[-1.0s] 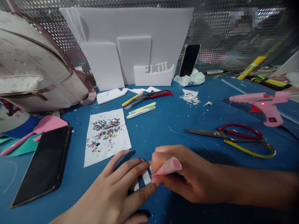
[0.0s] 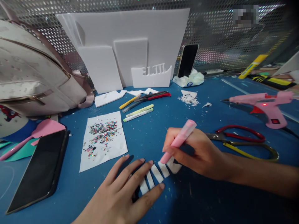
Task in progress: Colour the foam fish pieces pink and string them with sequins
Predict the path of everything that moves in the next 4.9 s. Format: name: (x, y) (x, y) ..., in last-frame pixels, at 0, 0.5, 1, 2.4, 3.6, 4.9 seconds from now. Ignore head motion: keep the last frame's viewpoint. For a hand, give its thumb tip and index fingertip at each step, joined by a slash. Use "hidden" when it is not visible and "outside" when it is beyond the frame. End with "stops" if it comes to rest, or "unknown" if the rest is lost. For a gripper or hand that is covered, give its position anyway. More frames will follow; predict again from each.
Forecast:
pink marker pen: (178, 141) (178, 155) (171, 155) (170, 154) (169, 155) (164, 157)
segmented foam fish: (154, 174) (153, 177) (153, 177) (152, 178) (152, 178) (150, 180)
left hand: (146, 201)/(166, 186) (143, 195)/(163, 186) (147, 206)/(163, 184) outside/(163, 186) stops
right hand: (166, 149)/(171, 163) (161, 168)/(167, 171) (158, 168)/(165, 171) (158, 167)/(166, 170) (158, 170)/(164, 171) (153, 169)/(165, 176)

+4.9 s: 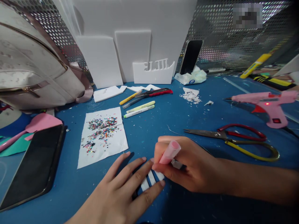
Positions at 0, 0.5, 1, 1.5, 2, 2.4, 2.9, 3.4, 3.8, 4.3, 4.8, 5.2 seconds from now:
pink marker pen: (169, 155) (167, 154) (165, 152) (166, 152) (167, 144) (177, 156) (176, 162) (171, 145) (169, 156) (163, 158) (171, 156) (176, 156)
left hand: outside/(165, 182) outside/(164, 182) outside/(165, 182) outside/(164, 182) (148, 206)/(164, 181) (153, 223)/(164, 181) (154, 222)/(163, 180) outside/(164, 181) (154, 223)/(165, 181) outside/(166, 182) stops
right hand: (157, 166)/(170, 174) (155, 166)/(167, 171) (153, 164)/(166, 169) (154, 166)/(167, 170) (155, 153)/(161, 161) (163, 170)/(169, 175) (158, 173)/(167, 177) (160, 156)/(166, 167) (157, 168)/(169, 176) (154, 169)/(168, 177) (160, 167)/(172, 175) (162, 170)/(176, 180)

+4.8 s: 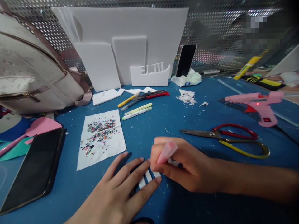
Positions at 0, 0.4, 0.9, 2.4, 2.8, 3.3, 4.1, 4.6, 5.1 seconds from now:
pink marker pen: (165, 154) (170, 155) (167, 168) (178, 152) (174, 157) (175, 143) (177, 148) (191, 128) (183, 143)
segmented foam fish: (149, 175) (149, 175) (147, 177) (156, 172) (156, 172) (158, 170) (156, 171) (159, 169) (160, 170)
left hand: outside/(162, 179) outside/(162, 179) (152, 223)/(160, 179) (165, 215)/(169, 173) (165, 211)/(171, 174) (164, 209)/(171, 174) (164, 209)/(170, 174) (163, 212)/(169, 175) (155, 188)/(175, 176)
right hand: (155, 165)/(166, 173) (156, 168)/(170, 177) (153, 177)/(162, 181) (167, 163)/(172, 168) (164, 166)/(165, 168) (167, 152)/(167, 164) (167, 163)/(176, 169) (183, 129)/(176, 145) (174, 154)/(176, 161)

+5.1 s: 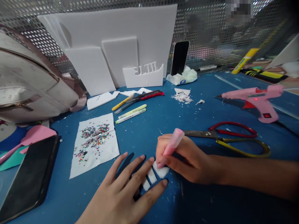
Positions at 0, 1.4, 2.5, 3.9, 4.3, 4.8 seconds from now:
pink marker pen: (171, 147) (170, 147) (177, 150) (170, 154) (178, 166) (179, 164)
left hand: (147, 195)/(167, 182) outside/(164, 178) outside/(164, 178) stops
right hand: (161, 160)/(164, 167) (161, 160)/(164, 171) (162, 165)/(168, 174) (158, 166)/(168, 173) (160, 174)/(167, 180) (163, 176)/(165, 181)

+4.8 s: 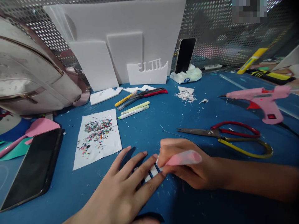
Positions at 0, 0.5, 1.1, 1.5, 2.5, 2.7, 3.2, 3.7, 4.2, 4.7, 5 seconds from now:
pink marker pen: (182, 159) (178, 147) (181, 150) (180, 121) (183, 111) stops
segmented foam fish: (153, 170) (153, 170) (154, 170) (160, 164) (141, 179) (141, 182) (149, 172) (149, 183) (149, 166) stops
left hand: outside/(165, 172) outside/(165, 173) (160, 221)/(165, 173) (157, 213)/(162, 166) (119, 189)/(115, 182) (118, 185)/(120, 181) (129, 196)/(129, 195) (128, 199)/(121, 186) (123, 172)/(129, 167) (130, 176)/(135, 160) (132, 176)/(135, 160)
right hand: (167, 170)/(168, 175) (166, 160)/(171, 169) (169, 168)/(170, 173) (166, 128)/(169, 143) (165, 181)/(160, 167) (166, 171)/(160, 165) (182, 162)/(178, 169) (180, 189)/(174, 169) (177, 170)/(169, 159) (177, 173)/(170, 159) (176, 172)/(170, 159)

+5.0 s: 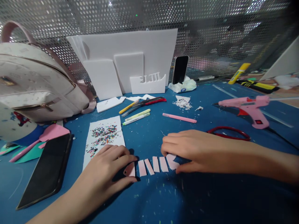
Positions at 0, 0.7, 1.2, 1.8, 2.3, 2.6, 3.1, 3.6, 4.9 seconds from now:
segmented foam fish: (152, 166) (142, 158) (144, 147) (153, 143) (148, 139) (156, 153) (170, 165) (163, 161) (166, 145)
left hand: (137, 176)/(139, 162) (129, 153)/(127, 158) (141, 139)/(137, 140) (148, 120)/(139, 123) (136, 128)/(128, 132) (147, 145)/(147, 130) (187, 161)/(178, 170) (177, 160)/(166, 158) (163, 161)/(169, 151)
right hand: (176, 172)/(170, 160) (171, 167)/(164, 156) (165, 177)/(147, 151) (168, 141)/(150, 161) (163, 154)/(156, 152) (172, 157)/(160, 154) (187, 144)/(175, 144) (179, 149)/(177, 154) (197, 115)/(199, 119)

